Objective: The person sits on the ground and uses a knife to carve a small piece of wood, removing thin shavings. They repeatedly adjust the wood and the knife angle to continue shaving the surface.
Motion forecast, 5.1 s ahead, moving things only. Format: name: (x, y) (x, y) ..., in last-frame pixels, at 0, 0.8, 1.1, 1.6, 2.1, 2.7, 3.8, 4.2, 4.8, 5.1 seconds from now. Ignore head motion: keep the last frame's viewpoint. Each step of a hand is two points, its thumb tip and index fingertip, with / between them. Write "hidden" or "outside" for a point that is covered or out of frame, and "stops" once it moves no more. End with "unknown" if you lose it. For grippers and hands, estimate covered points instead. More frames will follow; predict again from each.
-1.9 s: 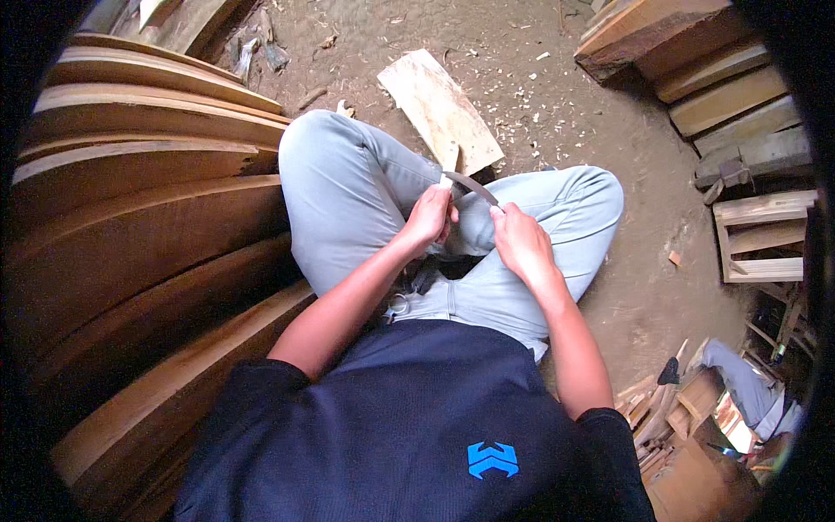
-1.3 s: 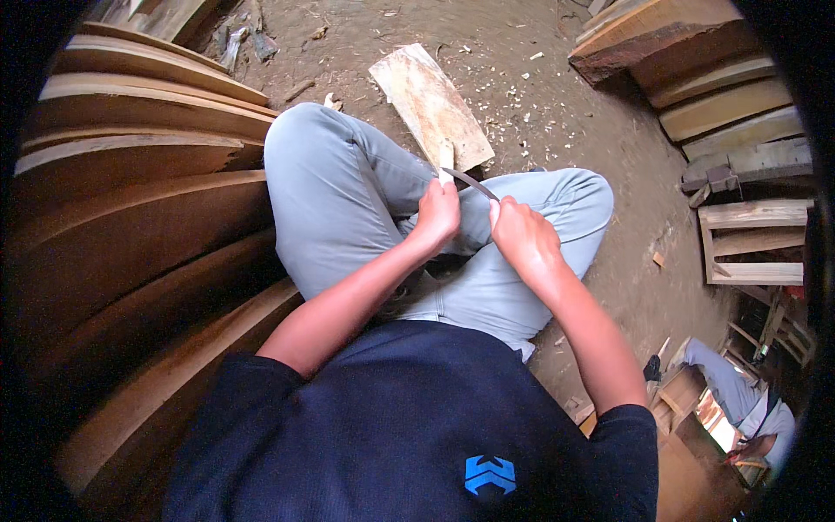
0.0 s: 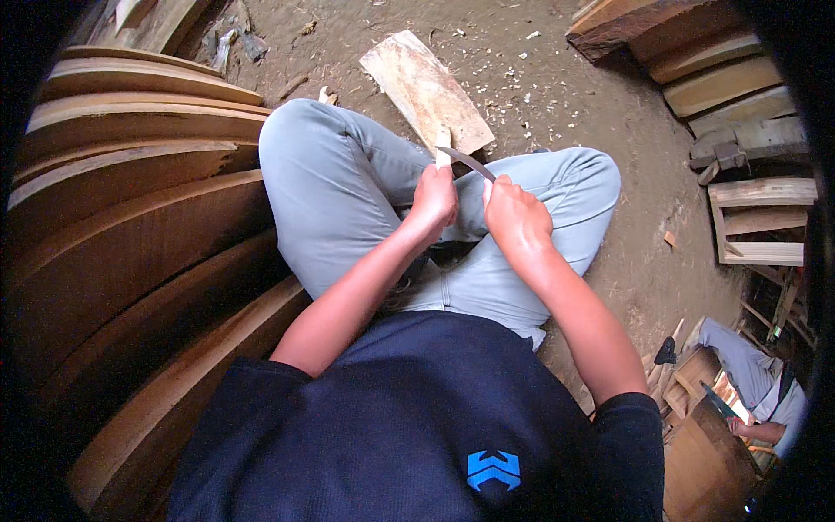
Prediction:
curved carving knife: (487, 174) (484, 172) (486, 176) (469, 148) (483, 176) (482, 156) (480, 174) (473, 172) (482, 171) (480, 173)
right hand: (489, 183)/(504, 197) (489, 183)/(504, 197) (486, 187)/(503, 201) (470, 160)/(480, 169) (487, 189)/(501, 200) (488, 164)/(499, 179) (486, 186)/(500, 198) (476, 185)/(488, 196) (488, 182)/(499, 192) (482, 184)/(496, 194)

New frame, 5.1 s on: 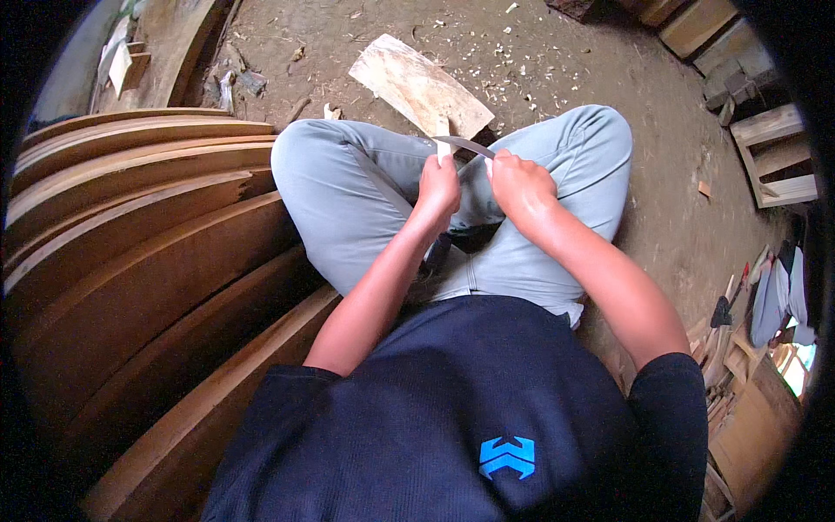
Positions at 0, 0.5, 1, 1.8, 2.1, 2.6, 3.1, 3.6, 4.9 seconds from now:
curved carving knife: (487, 153) (476, 148) (473, 130) (485, 105) (471, 110) (471, 108) (471, 130) (482, 153) (485, 153)
small pale wood stick: (444, 153) (443, 151) (440, 136) (445, 146) (447, 152) (443, 148) (442, 158) stops
left hand: (449, 154)/(453, 167) (450, 152)/(456, 161) (449, 139)/(454, 147) (450, 149)/(452, 162) (451, 159)/(451, 174) (448, 153)/(447, 167) (443, 162)/(450, 175) stops
right hand: (489, 162)/(507, 171) (477, 161)/(490, 169) (477, 143)/(488, 147) (470, 126)/(479, 120) (460, 131)/(465, 129) (459, 118)/(463, 122) (482, 138)/(494, 154) (495, 160)/(511, 175) (496, 158)/(512, 176)

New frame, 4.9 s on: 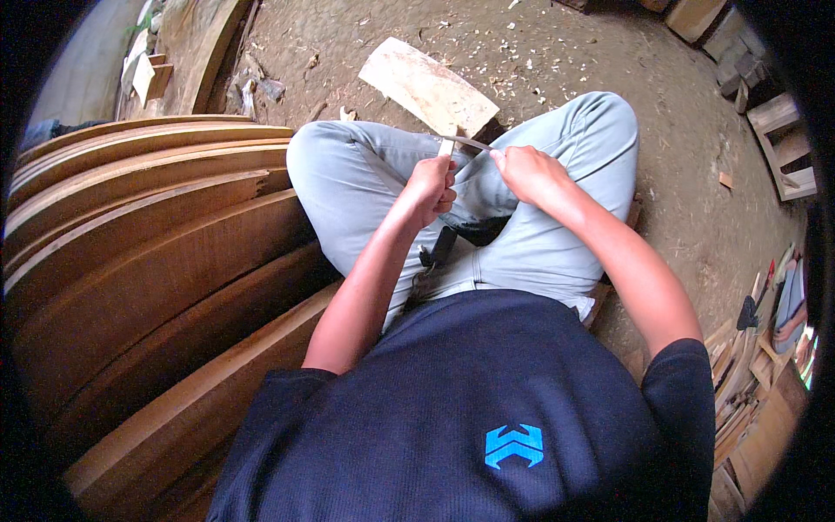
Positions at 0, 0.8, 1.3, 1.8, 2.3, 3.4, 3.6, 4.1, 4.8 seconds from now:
curved carving knife: (485, 147) (497, 124) (483, 149) (484, 152) (488, 136) (496, 141) (494, 134) (488, 153) (500, 118)
small pale wood stick: (444, 155) (447, 155) (456, 158) (461, 158) (463, 158) (464, 159) (457, 157) (455, 159) (456, 150)
left hand: (449, 157)/(455, 169) (452, 160)/(455, 170) (463, 164)/(468, 169) (471, 164)/(475, 168) (472, 166)/(476, 173) (469, 164)/(473, 170) (464, 162)/(467, 167) (460, 162)/(465, 167) (449, 151)/(460, 164)
right hand: (495, 151)/(514, 170) (501, 133)/(516, 143) (495, 156)/(510, 176) (496, 160)/(509, 181) (495, 144)/(505, 160) (500, 153)/(510, 166) (504, 142)/(513, 160) (498, 159)/(509, 177) (499, 115)/(501, 141)

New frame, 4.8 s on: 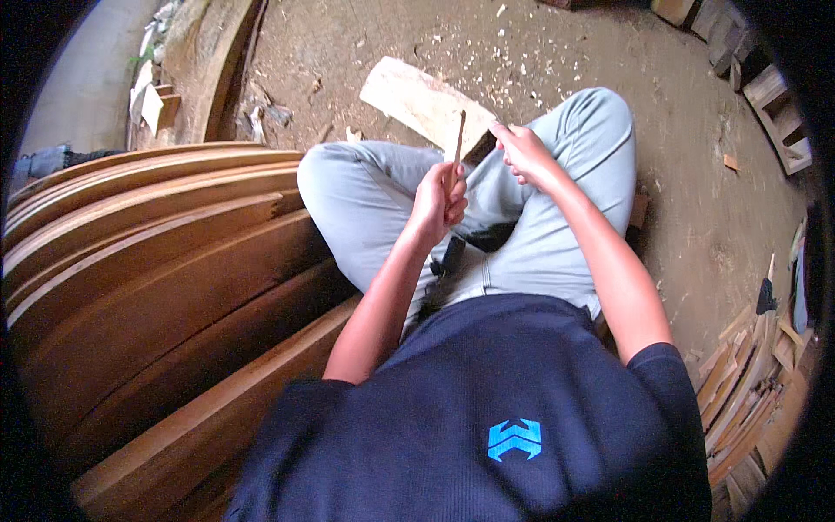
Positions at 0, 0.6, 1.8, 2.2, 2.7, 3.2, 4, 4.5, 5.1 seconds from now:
curved carving knife: (497, 125) (474, 80) (456, 88) (454, 97) (461, 110) (476, 166) (482, 166) (480, 160) (495, 165)
small pale wood stick: (457, 161) (450, 152) (441, 165) (436, 164) (438, 171) (445, 172) (445, 171) (450, 168) (458, 174)
left hand: (449, 163)/(461, 174) (440, 156)/(460, 178) (440, 160)/(451, 168) (435, 157)/(447, 167) (444, 175)/(448, 187) (451, 171)/(457, 187) (450, 166)/(457, 179) (457, 166)/(462, 180) (465, 171)/(474, 184)
right hand: (495, 123)/(500, 147) (460, 93)/(464, 108) (447, 110)/(442, 110) (444, 131)/(440, 115) (469, 120)/(474, 127) (490, 172)/(505, 184) (496, 174)/(510, 188) (490, 169)/(504, 181) (505, 171)/(520, 178)

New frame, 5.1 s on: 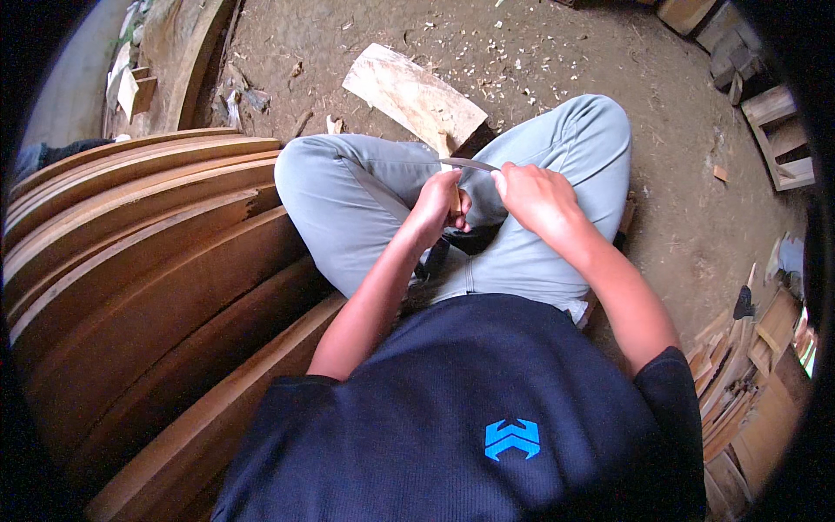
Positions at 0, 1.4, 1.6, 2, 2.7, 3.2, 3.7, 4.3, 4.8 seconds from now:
curved carving knife: (489, 167) (479, 176) (473, 163) (493, 139) (479, 162) (482, 165) (480, 165) (477, 162) (473, 139)
right hand: (500, 175)/(514, 182) (489, 193)/(505, 195) (487, 177)/(497, 182) (505, 150)/(523, 160) (492, 164)/(519, 180) (489, 172)/(517, 186) (481, 174)/(505, 190) (490, 167)/(517, 183) (484, 142)/(504, 160)

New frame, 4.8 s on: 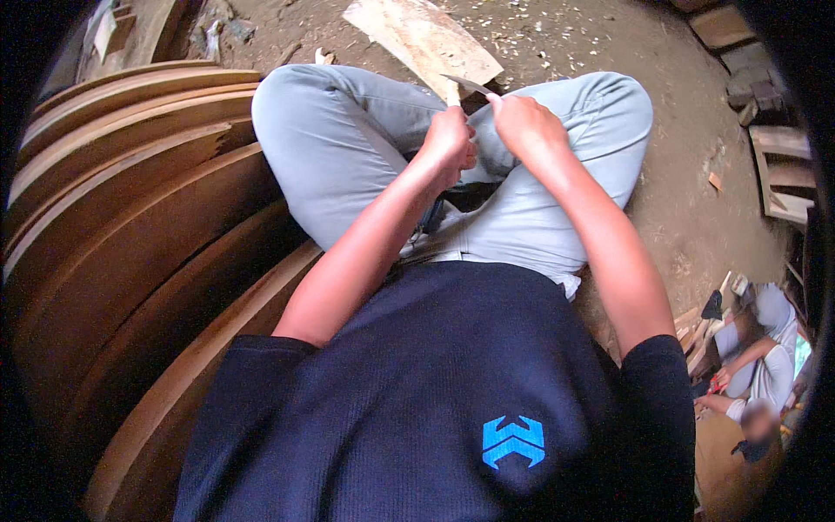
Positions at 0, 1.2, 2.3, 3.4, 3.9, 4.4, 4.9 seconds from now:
curved carving knife: (483, 90) (515, 61) hidden (467, 46) (467, 46) (453, 52) (468, 89)
small pale wood stick: (454, 106) (438, 99) (426, 105) (370, 63) (379, 93) (382, 96) (373, 87)
left hand: (463, 114)/(469, 122) (427, 82)/(457, 105) (430, 78)/(436, 69) (347, 66)/(324, 65) (394, 91)/(396, 82) (399, 105)/(400, 94) (383, 91)/(387, 75)
right hand: (495, 95)/(511, 118) (505, 74)/(513, 90) (442, 33)/(421, 41) (433, 72)/(432, 79) (416, 96)/(415, 105) (468, 74)/(480, 57) (493, 93)/(496, 99)

